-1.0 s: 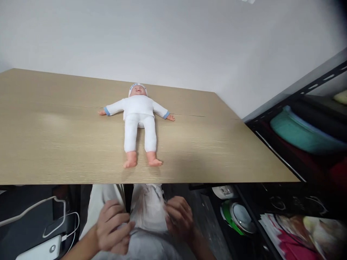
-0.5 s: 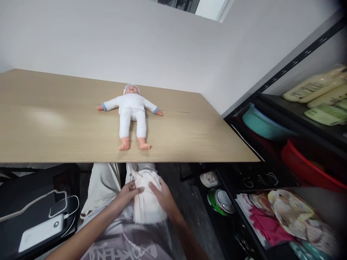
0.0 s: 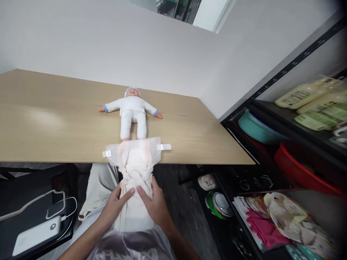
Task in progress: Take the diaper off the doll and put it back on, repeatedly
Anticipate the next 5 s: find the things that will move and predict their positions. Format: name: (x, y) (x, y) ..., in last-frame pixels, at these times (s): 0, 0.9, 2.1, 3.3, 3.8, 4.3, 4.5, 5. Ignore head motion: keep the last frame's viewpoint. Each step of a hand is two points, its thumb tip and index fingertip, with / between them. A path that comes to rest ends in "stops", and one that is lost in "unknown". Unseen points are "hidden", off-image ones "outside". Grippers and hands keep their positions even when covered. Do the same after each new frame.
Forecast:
baby doll in white clothes: (132, 110) (132, 110) (134, 106) (134, 101) (132, 104) (132, 109) stops
white disposable diaper: (137, 181) (137, 188) (136, 168) hidden (130, 133) (131, 129) stops
left hand: (135, 186)/(136, 180) (133, 202)/(135, 191) (144, 129)/(151, 130) (145, 108)/(149, 101) (139, 126)/(144, 118) (113, 135)/(121, 132) (111, 136)/(122, 134) (122, 142)/(122, 134)
right hand: (139, 185)/(140, 175) (123, 168)/(126, 151) (121, 167)/(127, 145) unknown

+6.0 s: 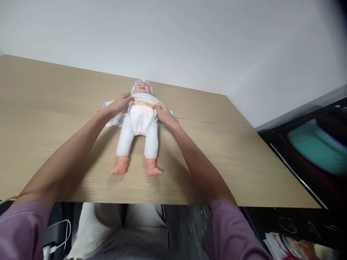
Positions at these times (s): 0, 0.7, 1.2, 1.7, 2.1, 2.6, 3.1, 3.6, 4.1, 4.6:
white disposable diaper: (142, 118) (141, 128) (143, 130) (141, 135) (140, 135) (140, 135) (138, 131) stops
left hand: (135, 101)/(131, 102) (128, 108)/(125, 108) (142, 109)/(143, 106) (159, 131)/(157, 118) (157, 131)/(156, 119) (158, 130)/(159, 112) (116, 123)/(115, 119) (113, 128)/(103, 133) (135, 110)/(134, 117) (133, 114)/(126, 117)
right hand: (154, 103)/(152, 110) (163, 118)/(166, 115) (165, 133)/(169, 133) (167, 129)/(171, 136) (153, 115)/(157, 122) (155, 133)/(150, 118) (157, 124)/(148, 115) (126, 120)/(124, 113) (129, 116)/(128, 105) (133, 114)/(131, 102)

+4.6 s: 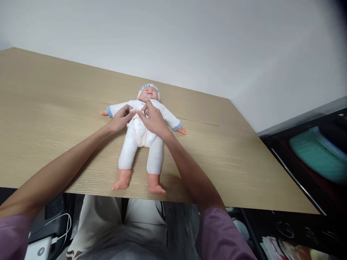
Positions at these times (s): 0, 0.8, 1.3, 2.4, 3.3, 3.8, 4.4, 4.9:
baby doll in white clothes: (145, 117) (145, 117) (145, 117) (145, 117) (145, 117) (145, 117) (145, 117) (156, 141)
white disposable diaper: (142, 130) (146, 129) (145, 127) (145, 130) (144, 129) (145, 130) (145, 130) (164, 158)
left hand: (139, 111)/(132, 114) (141, 151)/(134, 150) (143, 142)/(133, 144) (141, 143)/(133, 135) (142, 137)/(140, 138) (132, 139)/(132, 131) (126, 112)/(121, 102) (128, 137)/(118, 129)
right hand: (139, 111)/(138, 100) (152, 157)/(149, 157) (146, 146)/(148, 147) (149, 143)/(153, 143) (148, 141)/(149, 142) (155, 148)/(155, 142) (164, 120)/(170, 113) (173, 127)/(172, 126)

